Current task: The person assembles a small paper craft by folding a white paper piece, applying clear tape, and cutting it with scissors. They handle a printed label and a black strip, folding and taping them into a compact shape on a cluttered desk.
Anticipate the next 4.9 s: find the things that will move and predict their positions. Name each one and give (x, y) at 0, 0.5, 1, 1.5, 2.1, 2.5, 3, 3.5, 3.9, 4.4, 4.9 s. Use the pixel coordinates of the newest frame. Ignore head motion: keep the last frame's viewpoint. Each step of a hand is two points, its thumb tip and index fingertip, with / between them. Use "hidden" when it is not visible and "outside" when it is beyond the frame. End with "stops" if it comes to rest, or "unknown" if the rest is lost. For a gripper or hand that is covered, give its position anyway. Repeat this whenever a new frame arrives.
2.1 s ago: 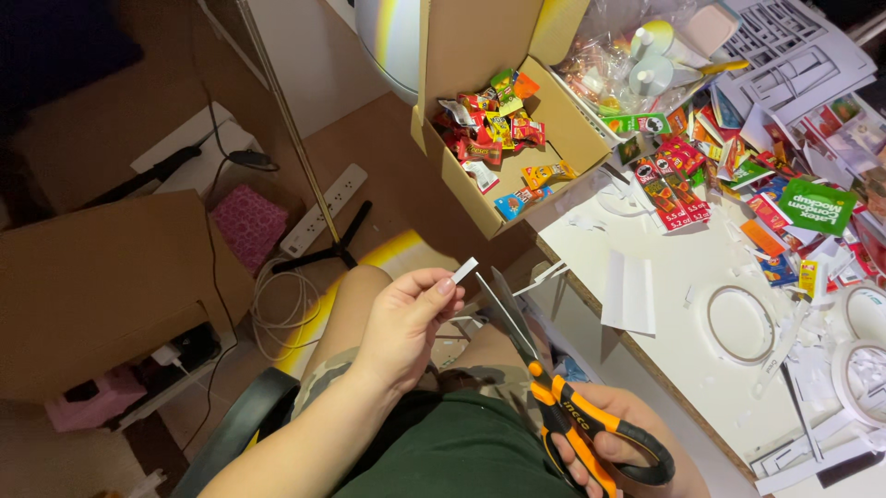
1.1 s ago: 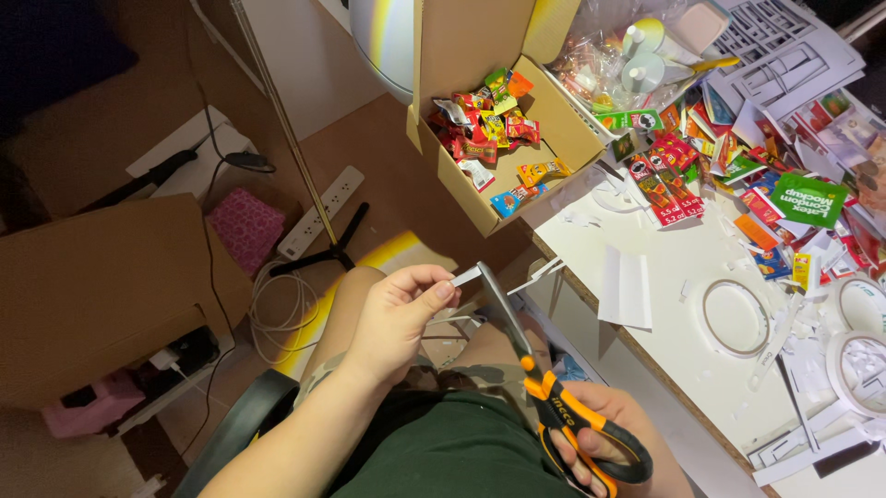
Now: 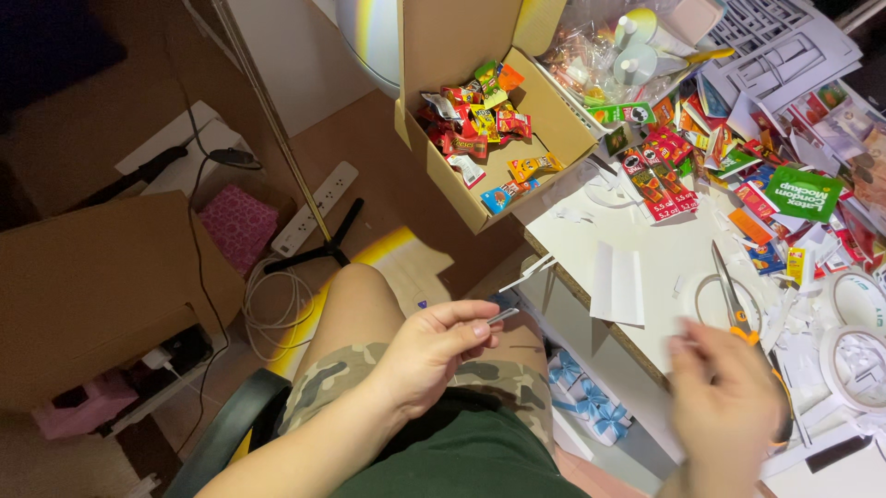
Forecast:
small white paper strip: (501, 317) (508, 339) (508, 353) (503, 361) (498, 355) (506, 356) (502, 358) (500, 358) (499, 358) (490, 357) (492, 352)
left hand: (487, 329)/(494, 310) (493, 349)/(495, 345) (479, 350)/(497, 342) (492, 365)/(494, 361) (489, 360)/(492, 360) (485, 358)/(500, 355) (469, 361)/(495, 363) (474, 360)/(494, 362) (486, 371)/(495, 359) (486, 364)/(491, 352) (482, 369)/(497, 338)
right hand: (680, 341)/(690, 324) (523, 344)/(513, 338) (516, 356)/(506, 358) (509, 360)/(508, 368) (508, 361)/(502, 365) (510, 363)/(506, 366) (505, 363)/(504, 371) (503, 364)/(499, 371) (503, 357)/(504, 368) (493, 357)/(493, 366) (499, 347)/(493, 346)

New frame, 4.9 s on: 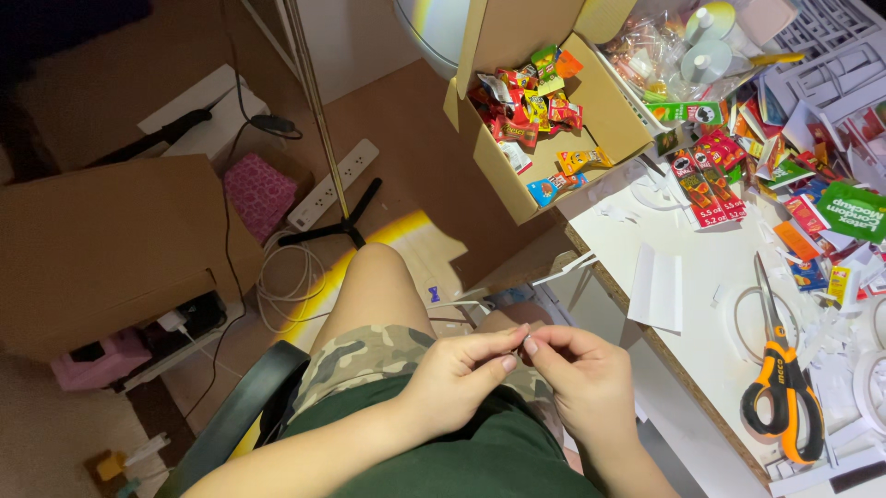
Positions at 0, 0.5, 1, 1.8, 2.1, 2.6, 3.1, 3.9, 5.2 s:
small white paper strip: (522, 346) (521, 345) (515, 343) (510, 341) (514, 334) (524, 323) (520, 323) (507, 332) (504, 329)
left hand: (512, 362)/(529, 332) (513, 364)/(526, 338) (512, 352)/(519, 344) (503, 330)/(513, 325) (509, 333)/(515, 325) (508, 339)/(517, 325) (504, 337)/(510, 325) (495, 326)/(501, 314) (499, 333)/(499, 315)
right hand: (529, 341)/(523, 339) (527, 341)/(520, 342) (521, 345)/(517, 343) (521, 337)/(516, 332) (517, 343)/(507, 342) (518, 340)/(517, 332) (517, 337)/(515, 336) (516, 350)/(512, 347) (504, 349)/(512, 333)

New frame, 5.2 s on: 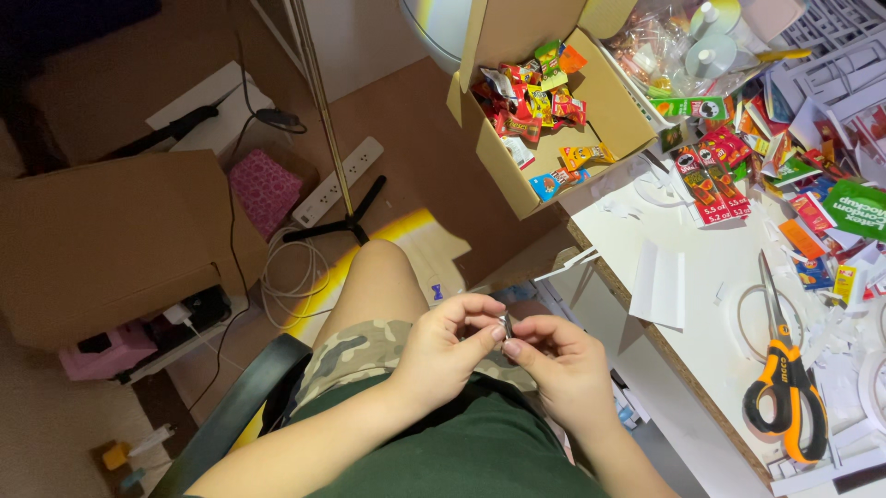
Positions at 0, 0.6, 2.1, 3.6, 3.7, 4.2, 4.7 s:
small white paper strip: (507, 326) (511, 333) (519, 336) (509, 315) (511, 316) (516, 336) (517, 343)
left hand: (501, 329)/(501, 312) (490, 324)/(492, 314) (510, 346)/(512, 346) (494, 322)/(488, 323) (494, 323)/(490, 325) (509, 344)/(517, 339) (511, 353)/(513, 349)
right hand: (506, 346)/(515, 331) (523, 326)/(515, 330) (518, 345)/(512, 339) (565, 334)/(562, 327) (557, 328)/(557, 305) (521, 340)/(520, 328) (523, 344)/(527, 344)

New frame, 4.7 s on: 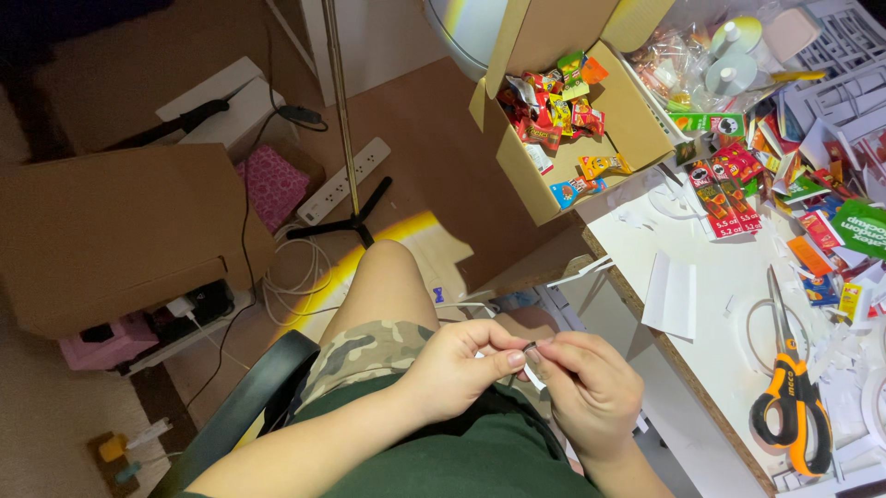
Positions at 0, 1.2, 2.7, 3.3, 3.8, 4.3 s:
small white paper strip: (529, 349) (529, 350) (525, 349) (498, 330) (476, 331) (489, 357)
left hand: (522, 358)/(523, 355) (512, 353)/(523, 348) (505, 343)/(520, 337) (489, 315)/(487, 305) (484, 300)/(490, 298) (517, 321)/(521, 307)
right hand: (535, 350)/(540, 350) (535, 353)/(530, 350) (534, 346)/(534, 355) (631, 343)/(633, 338) (835, 379)/(818, 357) (709, 357)/(728, 322)

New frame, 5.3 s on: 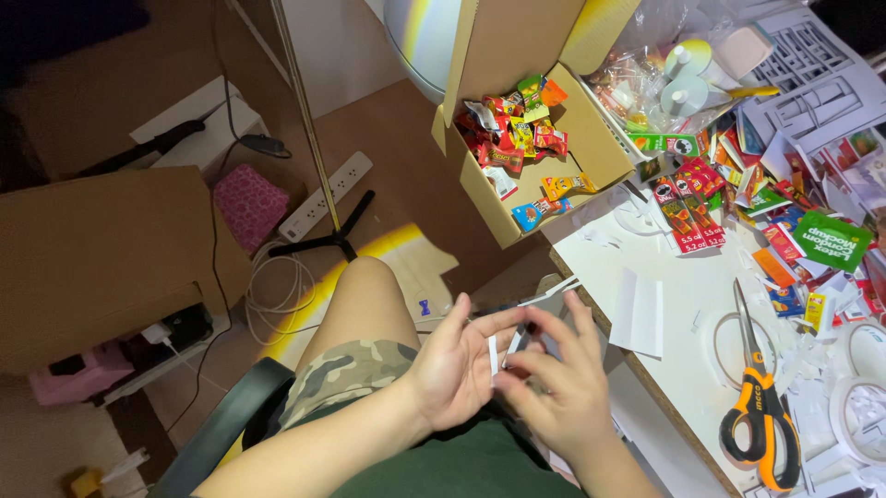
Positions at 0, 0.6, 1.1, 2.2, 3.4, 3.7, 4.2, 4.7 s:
orange and black scissors: (757, 390) (757, 390) (757, 390) (757, 390) (749, 370) (761, 359) (785, 367) (773, 347)
small white paper strip: (493, 354) (466, 304) (524, 337) (591, 271) (597, 254) stops
black strip with white back: (514, 343) (471, 285) (535, 327) (625, 295) (624, 282) stops
left hand: (466, 295)/(532, 312) (467, 305)/(467, 282) (521, 340)/(523, 309) (570, 268)/(575, 254) (604, 342)/(650, 349) (676, 428)/(639, 419) (584, 302)/(644, 311) (595, 308)/(603, 300)
right hand: (499, 373)/(507, 359) (511, 349)/(510, 331) (536, 350)/(539, 328) (631, 304)/(634, 294) (737, 364)/(738, 349) (763, 368)/(750, 352) (749, 382)/(743, 364) (731, 372)/(732, 366)

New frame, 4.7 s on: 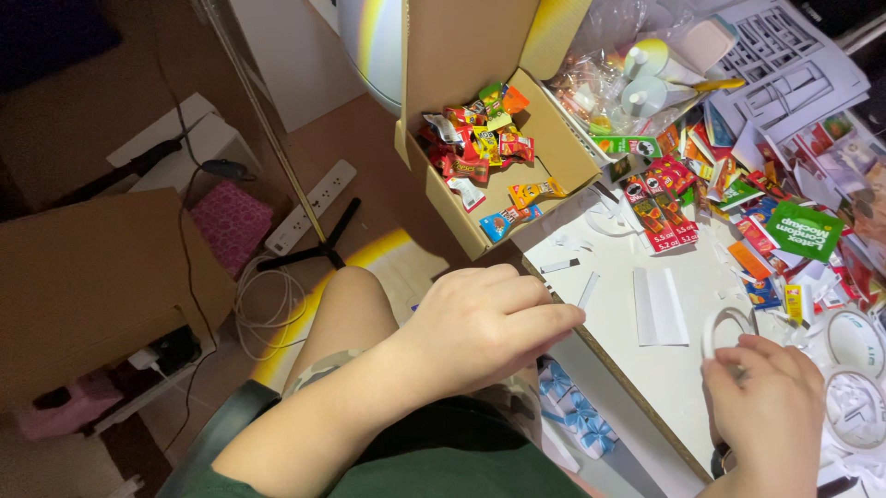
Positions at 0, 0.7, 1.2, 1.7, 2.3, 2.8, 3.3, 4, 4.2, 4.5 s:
orange and black scissors: (756, 339) (754, 415) stops
thin tape roll: (728, 342) (636, 305) (656, 309) (652, 263) (637, 260) (639, 253) (640, 239) (691, 289) (675, 330) (679, 331)
small white paper strip: (559, 266) (559, 266) (559, 266) (559, 266) (559, 266) (559, 264) (560, 262) (576, 285) (578, 300) (576, 322)
left hand: (563, 319)/(571, 311) (585, 341)/(578, 323) (556, 312)/(547, 320) (523, 290)/(532, 272) (521, 295)/(536, 273) (527, 288)/(547, 273) (532, 294)/(546, 273) (565, 307)/(556, 268) (574, 307)/(576, 309) (560, 322)/(571, 339)
right hand: (716, 365)/(717, 359) (609, 343)/(619, 326) (592, 314)/(597, 306) (580, 260)/(595, 253) (573, 262)/(584, 255) (576, 265)/(584, 255) (579, 257)/(593, 247) (607, 276)/(625, 273) (588, 303)/(606, 298) (586, 314)/(610, 304)

